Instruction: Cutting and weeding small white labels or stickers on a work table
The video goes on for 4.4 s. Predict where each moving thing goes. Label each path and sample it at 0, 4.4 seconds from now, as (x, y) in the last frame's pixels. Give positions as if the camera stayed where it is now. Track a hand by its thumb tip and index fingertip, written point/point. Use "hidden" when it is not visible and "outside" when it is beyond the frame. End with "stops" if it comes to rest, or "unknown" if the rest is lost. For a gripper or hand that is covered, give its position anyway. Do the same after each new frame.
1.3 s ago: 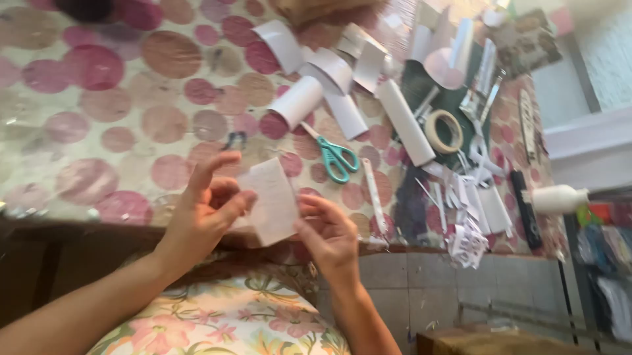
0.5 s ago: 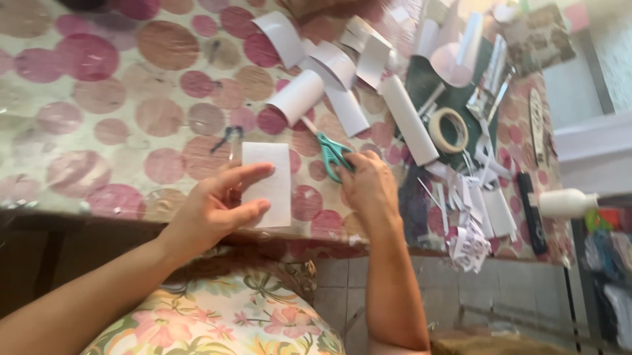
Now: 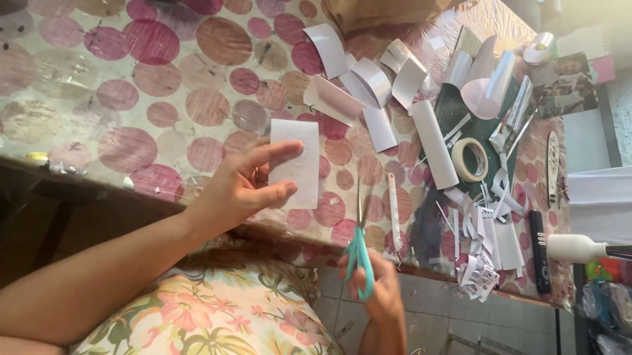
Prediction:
white lettered sticker with clear transfer film: (294, 164) (231, 112)
teal-handled scissors: (360, 242) (362, 208)
left hand: (292, 190)/(300, 151) (239, 151)/(229, 105)
right hand: (356, 271)/(341, 261) (416, 79)/(410, 72)

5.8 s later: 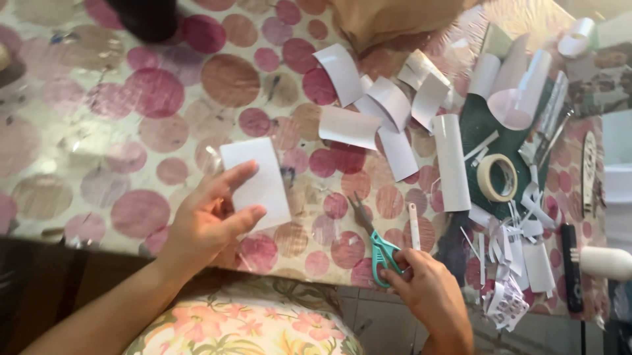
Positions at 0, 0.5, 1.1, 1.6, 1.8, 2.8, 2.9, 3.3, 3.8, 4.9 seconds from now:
white lettered sticker with clear transfer film: (255, 184) (289, 217) (300, 238) (305, 243) (308, 249) (326, 286) (326, 285) (327, 296) (326, 299) (314, 271)
teal-handled scissors: (376, 242) (336, 298) (329, 310) (327, 303) (329, 303) (342, 300) (343, 300) (345, 299) (379, 286) (411, 293)
left hand: (258, 215)/(253, 170) (289, 250)/(289, 198) (301, 271)/(302, 222) (304, 278)/(309, 231) (309, 285)/(314, 237) (317, 318)/(332, 269) (317, 319)/(333, 271) (319, 328)/(336, 280) (317, 332)/(338, 289) (290, 285)/(307, 261)
right hand: (382, 274)/(398, 271) (327, 344)/(325, 314) (312, 348)/(314, 336) (311, 339)/(317, 338) (310, 339)/(320, 339) (316, 326)/(314, 318) (316, 326)/(315, 318) (320, 330)/(317, 317) (361, 311)/(348, 304) (369, 297)/(382, 281)

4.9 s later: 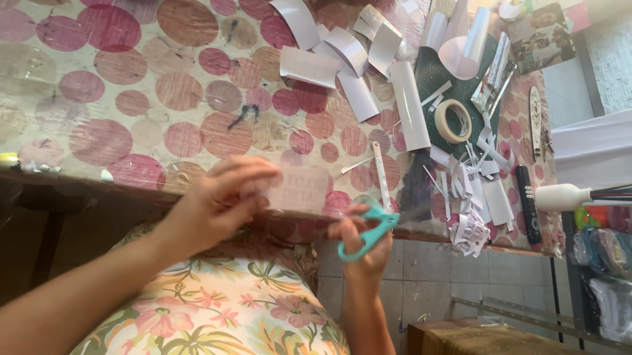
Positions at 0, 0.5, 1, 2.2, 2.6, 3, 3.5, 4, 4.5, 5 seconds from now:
white lettered sticker with clear transfer film: (286, 188) (296, 195) (292, 186) (298, 189) (298, 195) (300, 203) (298, 205) (277, 184) stops
teal-handled scissors: (383, 222) (381, 199) (362, 215) (327, 243) (327, 241) (334, 240) (380, 222) (338, 198) (337, 205) (345, 212)
left hand: (265, 203)/(278, 178) (273, 207)/(288, 184) (269, 202)/(281, 173) (273, 205)/(286, 178) (275, 210)/(289, 183) (276, 217)/(291, 190) (277, 218)/(294, 192) (295, 216)/(302, 202) (301, 208)/(291, 207) (303, 204)/(293, 205)
right hand: (343, 224)/(355, 211) (327, 202)/(350, 187) (351, 240)/(336, 241) (315, 268)/(317, 277) (310, 262)/(318, 276) (313, 261)/(321, 272) (330, 229)/(347, 205) (303, 206)/(326, 195) (307, 216)/(329, 199) (313, 219)/(335, 201)

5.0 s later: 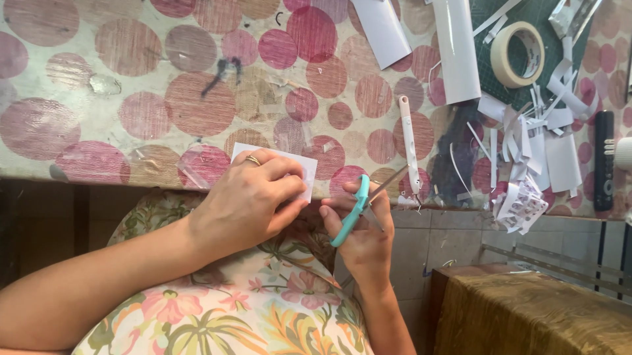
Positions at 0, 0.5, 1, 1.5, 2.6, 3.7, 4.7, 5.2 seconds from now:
teal-handled scissors: (361, 200) (363, 203) (363, 206) (363, 207) (373, 212) (371, 215) (371, 217) (370, 198)
left hand: (306, 196)/(295, 197) (305, 201)/(307, 201) (300, 210)/(318, 201) (305, 211)/(313, 199) (302, 202)/(321, 187) (304, 207)/(311, 205) (304, 200)/(306, 186) (294, 187)/(296, 182)
right hand: (322, 209)/(349, 186) (325, 211)/(351, 188) (325, 216)/(354, 194) (325, 217)/(353, 195) (336, 223)/(359, 202) (335, 222)/(358, 202) (335, 224)/(358, 204) (350, 229)/(372, 193)

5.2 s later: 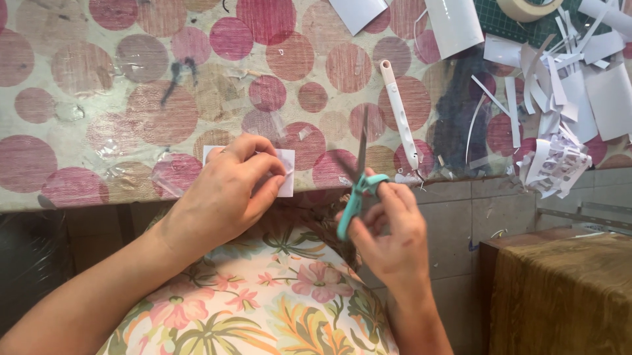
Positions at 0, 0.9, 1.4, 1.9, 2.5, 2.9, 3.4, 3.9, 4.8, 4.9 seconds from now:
white lettered sticker with clear transfer film: (249, 171) (251, 172) (250, 172) (251, 171) (251, 171) (251, 172) (249, 171) (250, 172) (251, 201) (261, 189)
teal-handled scissors: (358, 182) (342, 132) (342, 132) (342, 132) (342, 132) (342, 132) (342, 132) (343, 139) (359, 184) (364, 183)
left hand: (279, 181)/(280, 176) (279, 177)/(283, 174) (279, 176)/(285, 169) (280, 174)/(286, 169) (278, 176)/(286, 168) (280, 177)/(286, 171) (282, 178)/(286, 170) (266, 210)/(295, 194) (258, 231)/(260, 243) (245, 221)/(251, 223)
right hand: (347, 217)/(365, 175) (298, 167)/(296, 166) (297, 162)/(295, 162) (319, 168)/(317, 165) (300, 151)/(301, 147) (305, 166)/(305, 158) (327, 163)/(329, 162) (354, 166)/(364, 156) (317, 213)/(331, 173) (305, 206)/(333, 173)

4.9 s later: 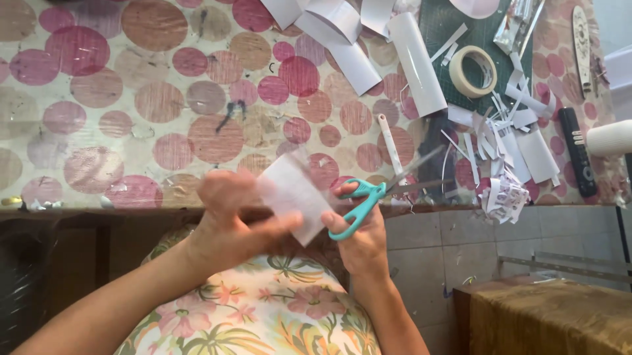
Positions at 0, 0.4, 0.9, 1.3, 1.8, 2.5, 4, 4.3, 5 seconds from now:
white lettered sticker with clear transfer film: (294, 197) (292, 190) (271, 179) (278, 178) (285, 184) (292, 196) (300, 221) (298, 228) (299, 238)
teal-handled scissors: (373, 196) (373, 207) (344, 250) (323, 254) (325, 248) (327, 240) (353, 264) (351, 261) (349, 257)
left hand: (286, 218)/(292, 219) (292, 205)/(289, 171) (285, 194)/(280, 182) (292, 198)/(291, 175) (296, 204)/(298, 180) (301, 215)/(306, 192) (292, 234)/(317, 213) (286, 241)/(319, 221) (287, 247)/(325, 230)
right hand: (324, 215)/(346, 191) (315, 214)/(344, 198) (337, 277)/(326, 267) (317, 283)/(315, 283) (318, 274)/(318, 277) (312, 267)/(322, 278) (343, 286)/(352, 292) (344, 288)/(357, 293) (340, 283)/(358, 291)

